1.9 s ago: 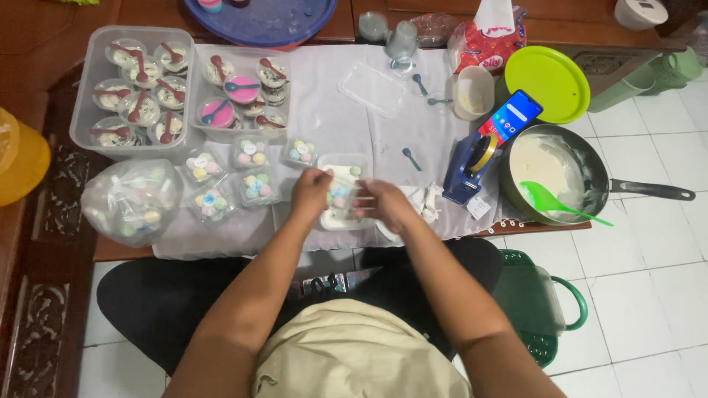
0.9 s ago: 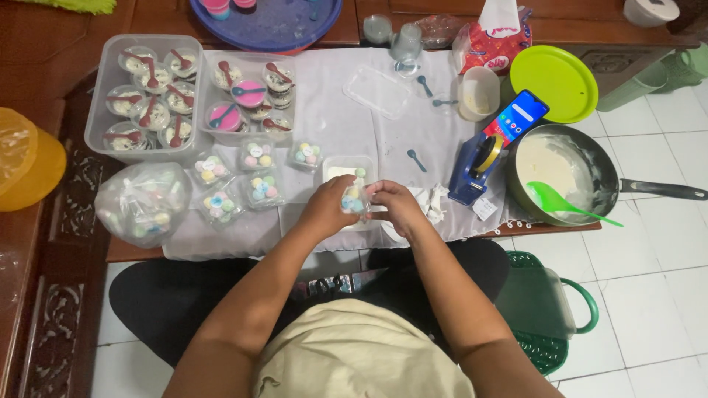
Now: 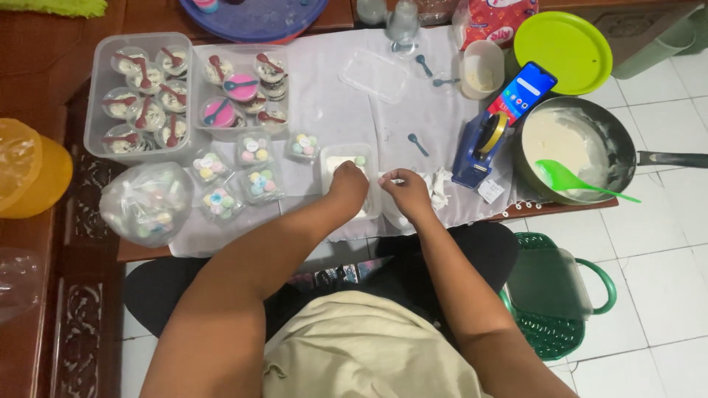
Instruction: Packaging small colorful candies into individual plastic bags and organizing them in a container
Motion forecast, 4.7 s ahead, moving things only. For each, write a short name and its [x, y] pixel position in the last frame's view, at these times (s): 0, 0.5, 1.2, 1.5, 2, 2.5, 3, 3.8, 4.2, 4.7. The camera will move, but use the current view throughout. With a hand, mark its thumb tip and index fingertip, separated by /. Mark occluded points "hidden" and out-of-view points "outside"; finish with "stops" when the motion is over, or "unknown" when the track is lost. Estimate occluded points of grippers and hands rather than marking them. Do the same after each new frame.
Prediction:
small clear plastic candy box: [388, 182] [389, 184] [321, 224] [310, 226] [308, 224] [308, 223] [308, 223] [307, 222] [303, 216] [315, 203]
left hand: [345, 189]/[350, 184] [348, 182]/[351, 183] [332, 243]/[323, 208] [325, 244]/[313, 210] [325, 241]/[309, 207] [323, 241]/[307, 208] [324, 241]/[307, 207] [323, 240]/[306, 207] [320, 232]/[303, 201] [328, 216]/[313, 186]
right hand: [380, 182]/[384, 180] [381, 184]/[385, 182] [344, 203]/[344, 193] [339, 204]/[338, 185] [338, 207]/[336, 194] [337, 210]/[337, 195] [338, 213]/[335, 199] [339, 213]/[336, 202] [335, 210]/[338, 199] [344, 185]/[344, 173]

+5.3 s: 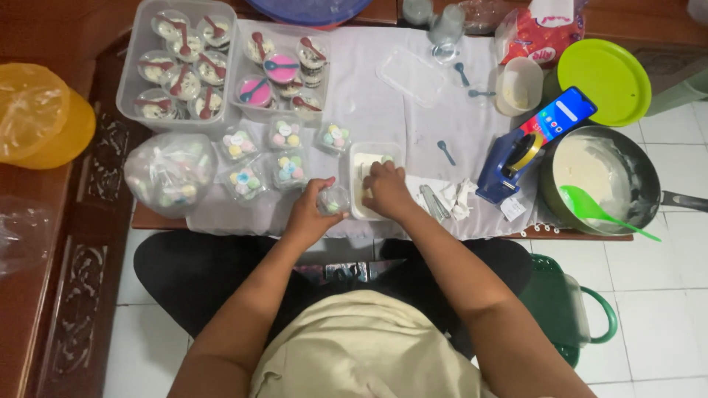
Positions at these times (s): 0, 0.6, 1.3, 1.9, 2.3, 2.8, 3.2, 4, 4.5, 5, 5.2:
right hand: [366, 201]/[369, 190] [362, 200]/[362, 189] [361, 201]/[363, 190] [361, 201]/[362, 190] [360, 190]/[364, 174] [387, 203]/[392, 188] [367, 194]/[369, 184] [361, 199]/[361, 187] stops

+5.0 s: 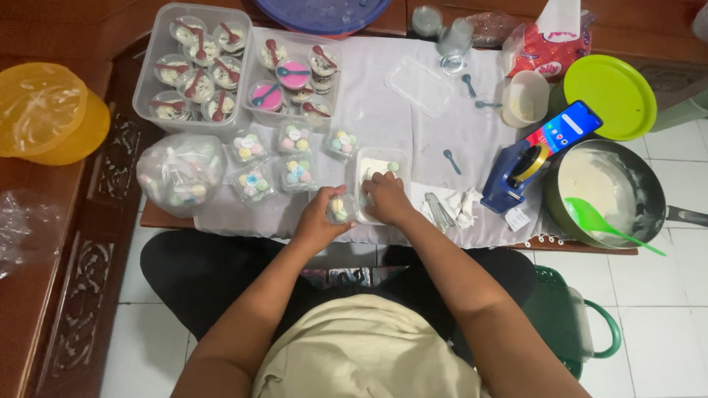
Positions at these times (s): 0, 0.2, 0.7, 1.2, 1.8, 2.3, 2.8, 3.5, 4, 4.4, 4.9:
small clear plastic candy box: [341, 208] [340, 208] [339, 208] [355, 197] [341, 201] [342, 203] [341, 203] [343, 204] [344, 202] [353, 204] [355, 204]
left hand: [352, 226]/[340, 195] [350, 226]/[338, 196] [351, 225]/[338, 194] [367, 214]/[354, 181] [355, 217]/[336, 189] [355, 218]/[337, 190] [354, 220]/[336, 191] [355, 220]/[339, 191] [355, 219]/[338, 190] [367, 218]/[348, 201] [369, 222]/[350, 191]
right hand: [367, 208]/[366, 193] [368, 204]/[369, 193] [366, 209]/[368, 201] [368, 197]/[371, 183] [386, 196]/[387, 188] [388, 196]/[392, 191] [379, 201]/[381, 194] [379, 208]/[379, 198] [377, 202]/[379, 194] [365, 184]/[371, 177] [366, 193]/[367, 192]

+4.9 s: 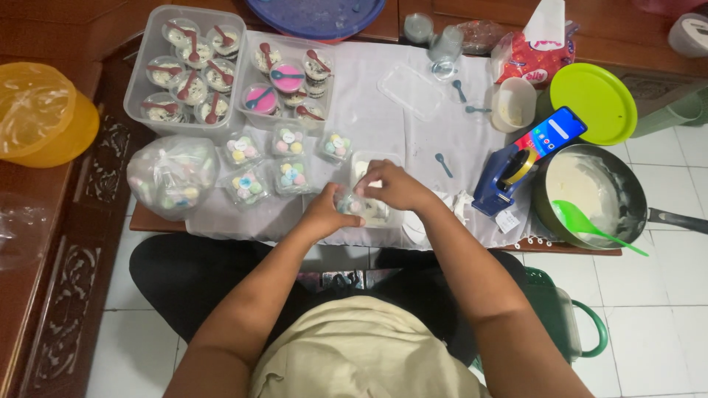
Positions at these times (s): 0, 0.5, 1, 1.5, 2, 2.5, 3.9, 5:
small clear plastic candy box: [351, 203] [337, 200] [365, 202] [422, 200] [429, 199] [379, 190] [335, 127] [335, 127]
small metal stapler: [432, 210] [432, 210] [433, 195] [466, 176] [453, 186] [433, 195] hidden [424, 194]
left hand: [364, 222]/[344, 191] [330, 178]/[328, 178] [364, 199]/[358, 175] [422, 209]/[415, 187] [428, 210]/[431, 193] [381, 193]/[374, 174] [388, 131]/[390, 110] [361, 183]/[361, 171]
right hand: [361, 193]/[362, 192] [392, 199]/[384, 190] [432, 203]/[434, 185] [478, 160]/[485, 160] [487, 158]/[480, 155] [428, 195]/[440, 177] [391, 110]/[400, 105] [438, 120]/[441, 124]

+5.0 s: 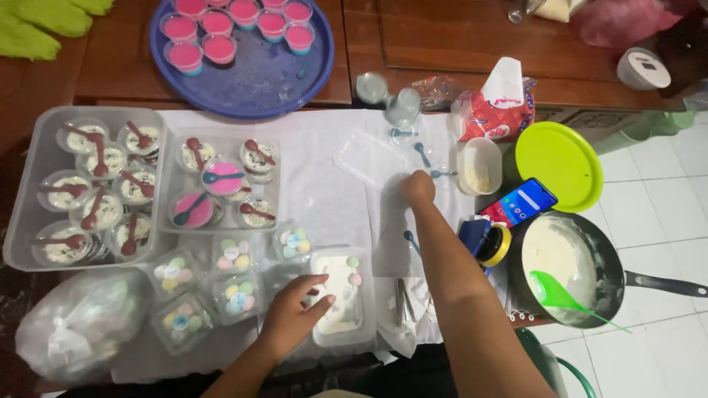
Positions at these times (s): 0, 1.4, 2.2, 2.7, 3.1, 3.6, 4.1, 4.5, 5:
clear rectangular lid: [374, 161] [344, 287] [343, 288] [371, 267] [381, 264] [391, 215] [369, 135] [367, 129] [367, 129]
rectangular tub of white powder: [342, 295] [345, 290] [344, 293] [371, 269] [381, 267] [391, 218] [370, 138] [368, 132] [368, 132]
left hand: [331, 302]/[329, 280] [315, 300]/[308, 275] [320, 317]/[318, 283] [338, 307]/[337, 270] [363, 220]/[352, 213] [398, 250]/[356, 209] [362, 195]/[334, 174] [322, 140]/[330, 138] [358, 184]/[336, 143]
right hand: [408, 184]/[411, 186] [370, 296]/[372, 272] [329, 278]/[327, 247] [394, 256]/[411, 249] [407, 268]/[409, 255] [416, 225]/[418, 220] [389, 140]/[396, 152] [347, 189]/[335, 162] [336, 96]/[337, 111]

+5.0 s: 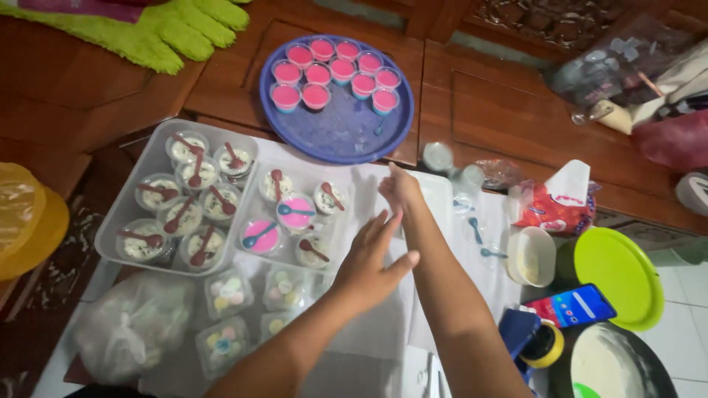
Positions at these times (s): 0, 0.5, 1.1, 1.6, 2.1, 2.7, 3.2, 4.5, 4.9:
pink and blue pudding cup: [385, 101] [385, 101] [385, 101] [372, 100] [375, 103] [394, 180] [440, 263] [382, 300] [382, 300]
left hand: [418, 260]/[399, 214] [363, 282]/[354, 242] [367, 283]/[363, 248] [362, 297]/[356, 263] [359, 300]/[349, 267] [361, 310]/[353, 271] [364, 350]/[363, 309] [313, 307]/[309, 272] [304, 318]/[294, 280]
right hand: [392, 161]/[388, 172] [363, 158]/[360, 155] [362, 156]/[362, 162] [368, 114]/[393, 100] [365, 118]/[394, 88] [393, 193]/[413, 149] [438, 287]/[432, 220] [372, 181]/[382, 172] [292, 119]/[301, 108]

